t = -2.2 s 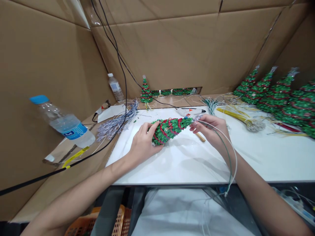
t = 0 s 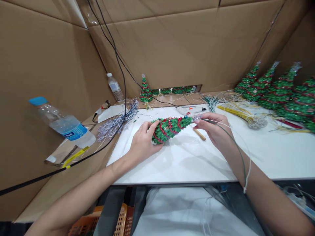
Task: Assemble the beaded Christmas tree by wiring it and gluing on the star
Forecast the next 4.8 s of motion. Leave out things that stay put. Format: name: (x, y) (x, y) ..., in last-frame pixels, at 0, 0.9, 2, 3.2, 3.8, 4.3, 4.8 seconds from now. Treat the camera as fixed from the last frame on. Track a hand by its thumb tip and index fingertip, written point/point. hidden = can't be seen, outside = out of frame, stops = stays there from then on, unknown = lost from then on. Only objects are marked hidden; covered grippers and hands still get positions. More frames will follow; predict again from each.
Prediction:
green and white wire pair: (238, 143) (234, 144) (236, 147) (234, 131) (231, 129) (223, 128) (222, 120)
right hand: (193, 121)/(195, 120) (191, 123)/(195, 121) (192, 126)/(196, 120) (200, 122)/(202, 119) (196, 124)/(199, 123) (196, 123)/(204, 134) (199, 119)/(204, 130)

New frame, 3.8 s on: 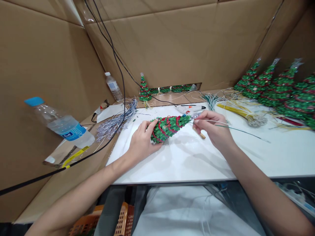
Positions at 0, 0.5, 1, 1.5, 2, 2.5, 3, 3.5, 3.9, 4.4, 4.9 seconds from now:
clear star topper: (196, 115) (195, 113) (196, 115) (195, 114) (196, 115) (194, 113) (191, 113) (191, 108) (192, 109) (196, 114) (195, 113)
green and white wire pair: (231, 127) (223, 126) (221, 118) (212, 118) (200, 119) (192, 119) (189, 119) hidden hidden hidden hidden
right hand: (195, 122)/(198, 122) (195, 122)/(203, 132) (199, 118)/(204, 128) (197, 118)/(203, 129) (200, 117)/(205, 127) (193, 118)/(196, 127) (191, 118)/(193, 125) (195, 116)/(194, 116) (193, 118)/(194, 118) (190, 122)/(194, 122) (187, 123)/(190, 123)

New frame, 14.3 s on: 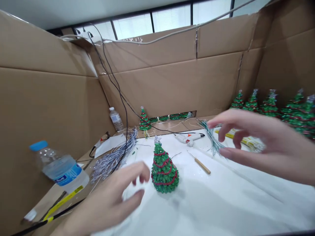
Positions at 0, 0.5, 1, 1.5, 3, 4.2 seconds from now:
green beaded Christmas tree with red garland: (164, 170) (166, 169) (167, 168) (170, 165) (172, 164) (173, 164)
clear star topper: (157, 140) (161, 139) (162, 138) (165, 134) (168, 132) (169, 132)
wooden-handled needle tool: (202, 165) (196, 160) (186, 152) (172, 152) (176, 157) (169, 152)

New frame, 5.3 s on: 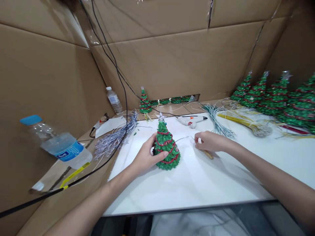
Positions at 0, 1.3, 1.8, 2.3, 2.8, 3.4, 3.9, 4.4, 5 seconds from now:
white hot glue gun: (190, 121) (191, 111) (197, 103) (196, 103) (203, 112) (205, 120) (201, 129) (200, 133) (197, 144)
right hand: (198, 146)/(197, 145) (200, 114)/(195, 107) (199, 115)/(199, 107) (194, 115)/(194, 116) (188, 127)/(202, 130) (194, 131)/(200, 132) (197, 135)/(205, 136) (194, 134)/(200, 135) (200, 134)/(201, 134)

